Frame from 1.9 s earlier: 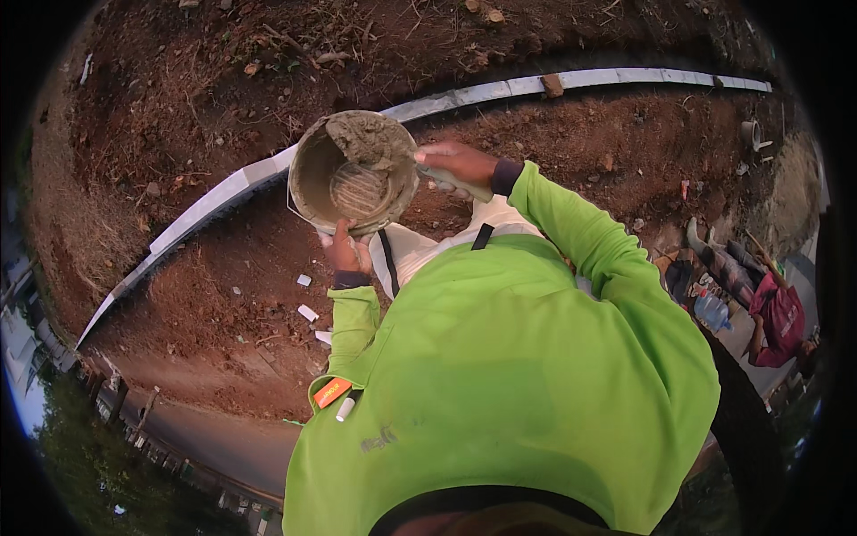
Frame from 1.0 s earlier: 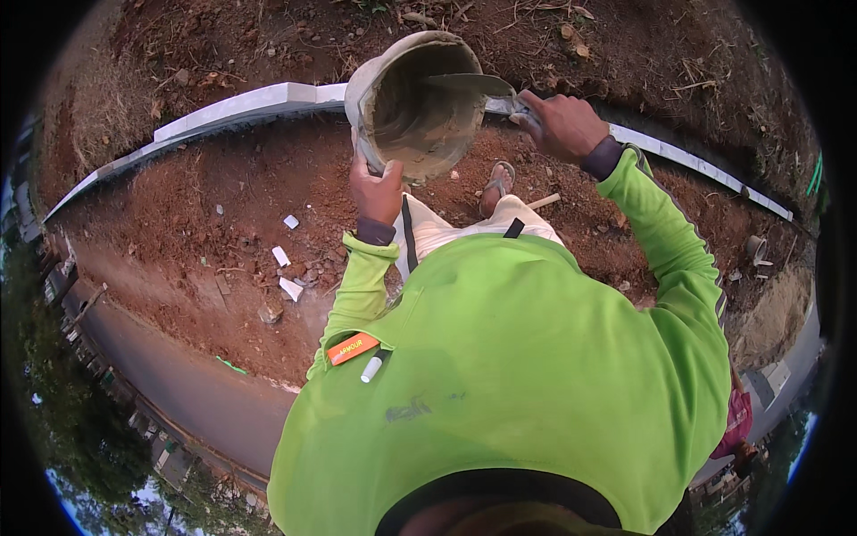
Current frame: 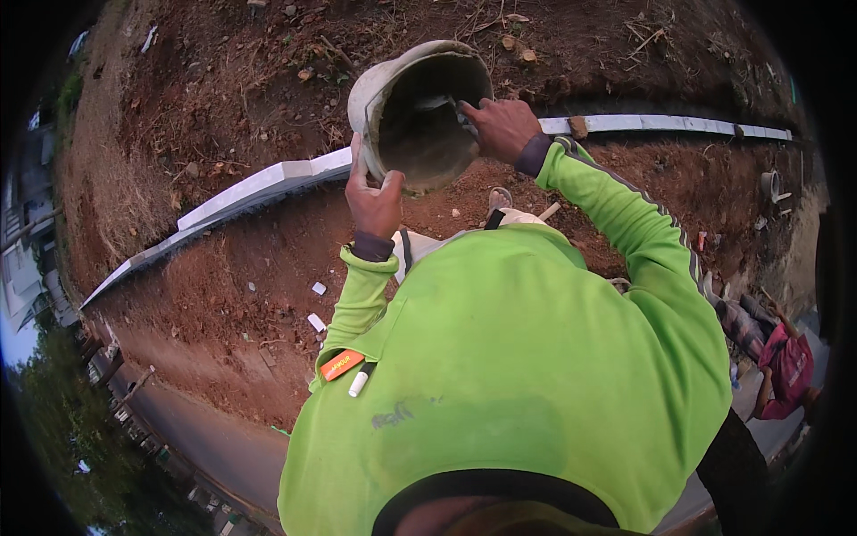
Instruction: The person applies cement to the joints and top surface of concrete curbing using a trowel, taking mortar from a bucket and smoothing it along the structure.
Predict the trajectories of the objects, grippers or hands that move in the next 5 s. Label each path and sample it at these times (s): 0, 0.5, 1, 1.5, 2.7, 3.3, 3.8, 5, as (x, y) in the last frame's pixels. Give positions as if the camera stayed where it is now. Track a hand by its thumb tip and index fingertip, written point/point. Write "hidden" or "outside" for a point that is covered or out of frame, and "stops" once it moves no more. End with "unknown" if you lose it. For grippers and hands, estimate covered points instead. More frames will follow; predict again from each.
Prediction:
mortar-stained plastic bucket: (420, 115) (447, 95) (447, 122) (335, 251) (608, 197) (642, 194) (645, 178) (645, 178)
masonry trowel: (453, 111) (465, 79) (443, 161) (451, 105) (628, 207) (656, 208) (505, 140) (618, 239)
left hand: (394, 175)/(364, 138) (408, 147)/(391, 117) (405, 169)/(387, 140) (332, 292)/(319, 293) (485, 207)/(477, 171) (359, 254)/(351, 245) (403, 261)/(389, 254) (403, 247)/(389, 243)
right hand: (479, 128)/(469, 110) (490, 113)/(496, 114) (457, 160)/(464, 184) (477, 125)/(479, 109) (606, 196)/(602, 201) (636, 199)/(637, 209) (498, 148)/(501, 157) (604, 232)/(605, 237)

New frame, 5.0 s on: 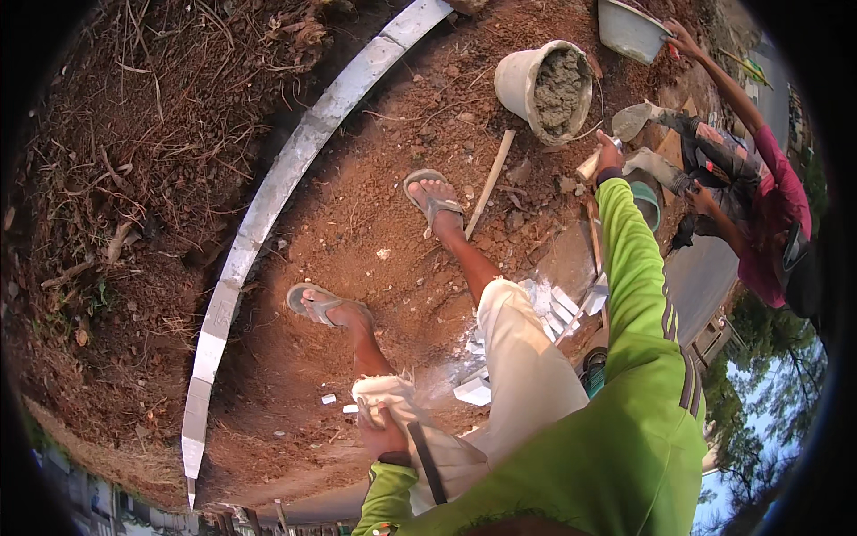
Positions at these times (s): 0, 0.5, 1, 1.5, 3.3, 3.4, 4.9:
plastic bucket of mortar: (546, 90) (546, 89) (402, 253) (311, 305) (320, 279) (322, 280) (310, 275)
masonry trowel: (624, 130) (618, 75) (425, 208) (300, 324) (213, 263) (215, 257) (224, 247)
left hand: (382, 404)/(359, 401) (413, 398)/(385, 397) (456, 342)/(428, 329) (355, 323)/(353, 323) (338, 335)/(343, 324) (339, 336)/(343, 324) (305, 333)/(301, 319)
right hand: (598, 130)/(600, 132) (593, 94)/(592, 95) (429, 261)/(435, 250) (334, 347)/(342, 336) (231, 249)/(218, 234) (235, 244)/(222, 231) (243, 227)/(236, 220)

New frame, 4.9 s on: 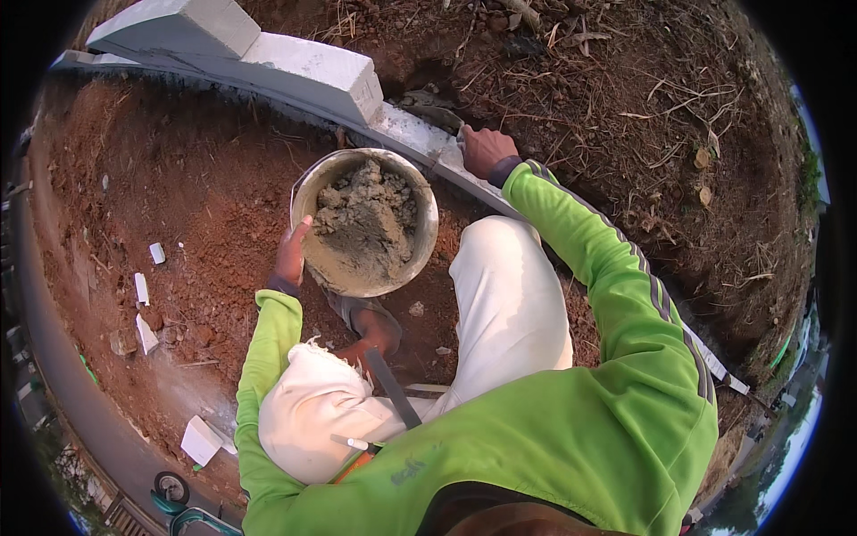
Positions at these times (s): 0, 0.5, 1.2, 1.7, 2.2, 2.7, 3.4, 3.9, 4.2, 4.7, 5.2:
masonry trowel: (442, 118) (450, 106) (439, 122) (424, 125) (446, 123) (403, 178) (409, 244) (411, 232) (474, 121) (480, 150) (492, 130)
left hand: (306, 220)/(315, 213) (303, 225)/(310, 214) (304, 220)/(313, 211) (301, 222)/(307, 213) (302, 220)/(308, 209) (312, 214)/(324, 201) (319, 210)/(332, 197) (301, 223)/(321, 205) (297, 225)/(315, 207) (297, 227)/(315, 211) (296, 234)/(310, 218)
right hand: (470, 147)/(473, 138) (473, 141)/(480, 133) (465, 149)/(469, 139) (448, 154)/(454, 143) (466, 149)/(474, 137) (451, 201)/(449, 181) (427, 257)/(429, 243) (431, 247)/(432, 238) (499, 162)/(503, 138) (503, 184)/(507, 166) (515, 173)/(520, 153)

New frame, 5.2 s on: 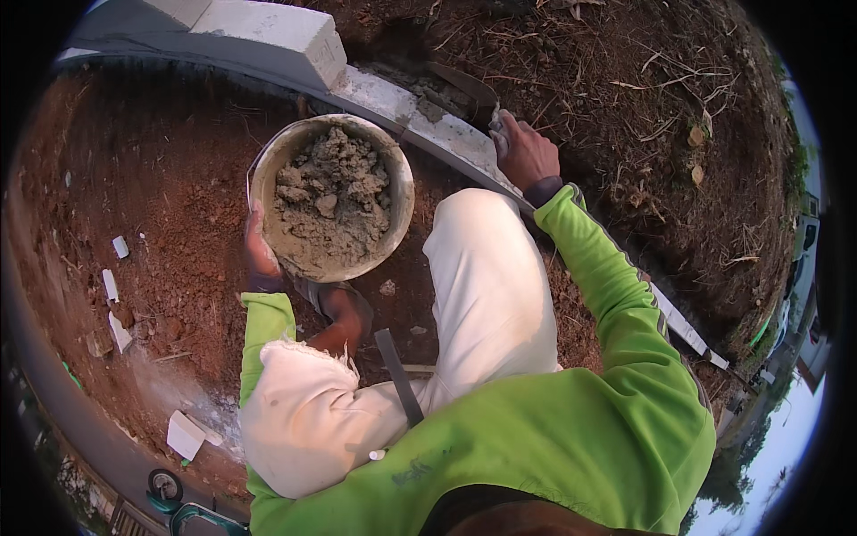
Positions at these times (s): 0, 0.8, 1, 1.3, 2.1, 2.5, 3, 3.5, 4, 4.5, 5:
plastic bucket of mortar: (331, 198) (332, 196) (334, 197) (332, 198) (336, 195) (343, 191) (349, 192) (355, 192) (349, 191) (334, 196) (331, 194)
masonry trowel: (474, 92) (471, 88) (447, 121) (461, 102) (456, 92) (382, 139) (374, 132) (407, 226) (391, 232) (462, 133) (491, 152)
left hand: (254, 211)/(271, 191) (254, 208)/(270, 190) (258, 206)/(275, 187) (254, 209)/(270, 190) (256, 207)/(267, 190) (270, 197)/(280, 180) (277, 203)/(289, 187) (282, 185)/(294, 168) (262, 192)/(282, 175) (252, 203)/(275, 182) (252, 201)/(273, 180)
right hand: (498, 139)/(505, 118) (494, 132)/(501, 117) (477, 155)/(482, 136) (491, 145)/(494, 124) (493, 134)/(491, 115) (441, 156)/(439, 133) (435, 167)/(433, 143) (411, 232)/(419, 216) (390, 240)/(393, 232) (498, 162)/(499, 143) (511, 194)/(518, 173)

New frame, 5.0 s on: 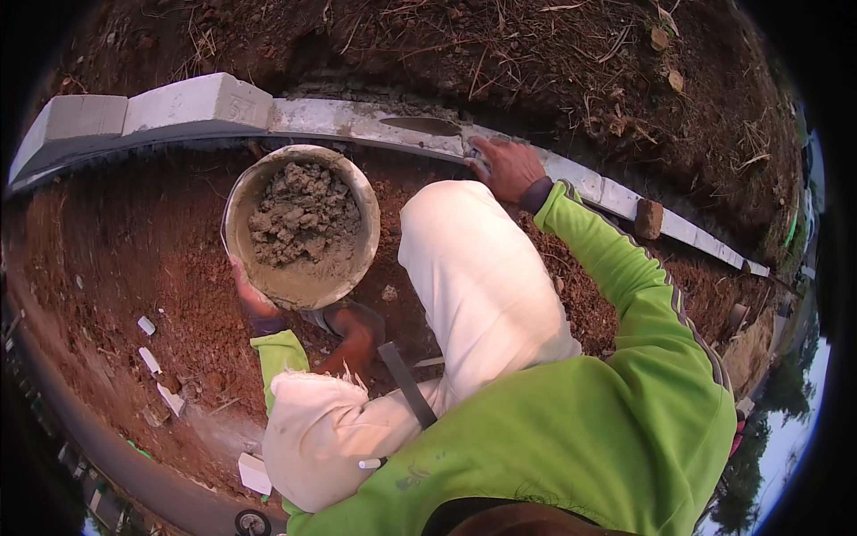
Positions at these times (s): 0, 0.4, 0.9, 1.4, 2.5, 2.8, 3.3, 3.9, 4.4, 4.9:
masonry trowel: (438, 130) (422, 122) (457, 107) (444, 140) (496, 127) (387, 125) (321, 196) (357, 248) (347, 215) (537, 112)
left hand: (231, 260)/(246, 233) (231, 258)/(246, 232) (234, 261)/(245, 235) (234, 260)/(247, 235) (247, 256)/(257, 237) (253, 254)/(251, 234) (251, 246)/(254, 228) (250, 247)/(255, 228) (242, 258)/(256, 234) (239, 256)/(251, 235)
right hand: (473, 165)/(475, 141) (461, 155)/(464, 130) (490, 142)/(496, 122) (476, 169)/(485, 150) (521, 171)/(526, 149) (450, 159)/(447, 132) (374, 197)/(344, 178) (363, 255)/(370, 237) (373, 222)/(389, 192) (559, 151)/(567, 130)

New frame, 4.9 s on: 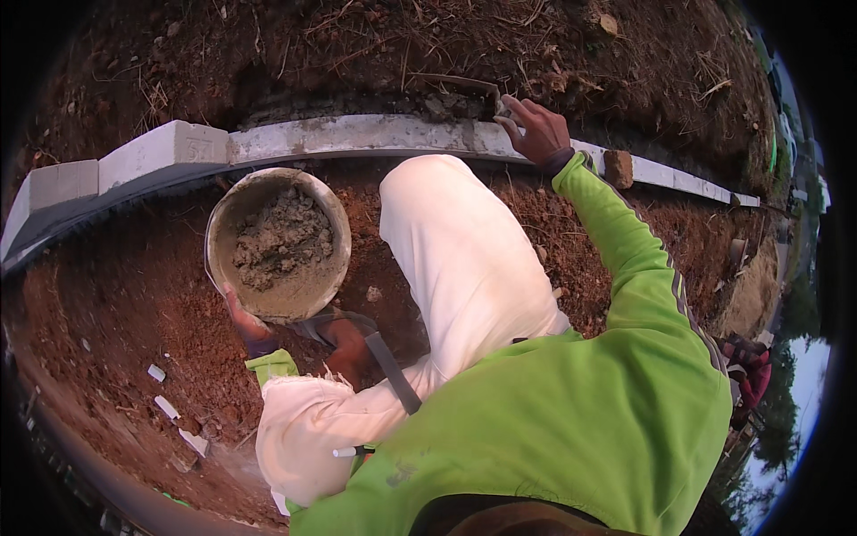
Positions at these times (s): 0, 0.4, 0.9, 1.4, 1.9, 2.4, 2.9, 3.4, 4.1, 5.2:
masonry trowel: (471, 87) (472, 112) (485, 110) (276, 172) (263, 196) (328, 252) (319, 255) (356, 152) (498, 136) (490, 105)
left hand: (225, 287)/(233, 266) (224, 293)/(234, 270) (226, 290)/(236, 267) (237, 271)/(239, 253) (234, 266)/(242, 247) (233, 271)/(239, 252) (227, 283)/(242, 254) (223, 289)/(229, 265) stops
right hand: (501, 118)/(504, 96) (498, 149)/(502, 133) (507, 131)/(510, 113) (330, 161)/(326, 150) (306, 181)/(294, 170) (339, 258)/(343, 237) (326, 261)/(340, 240) (405, 163)/(407, 135) (522, 164)/(527, 148) (519, 135)/(524, 118)

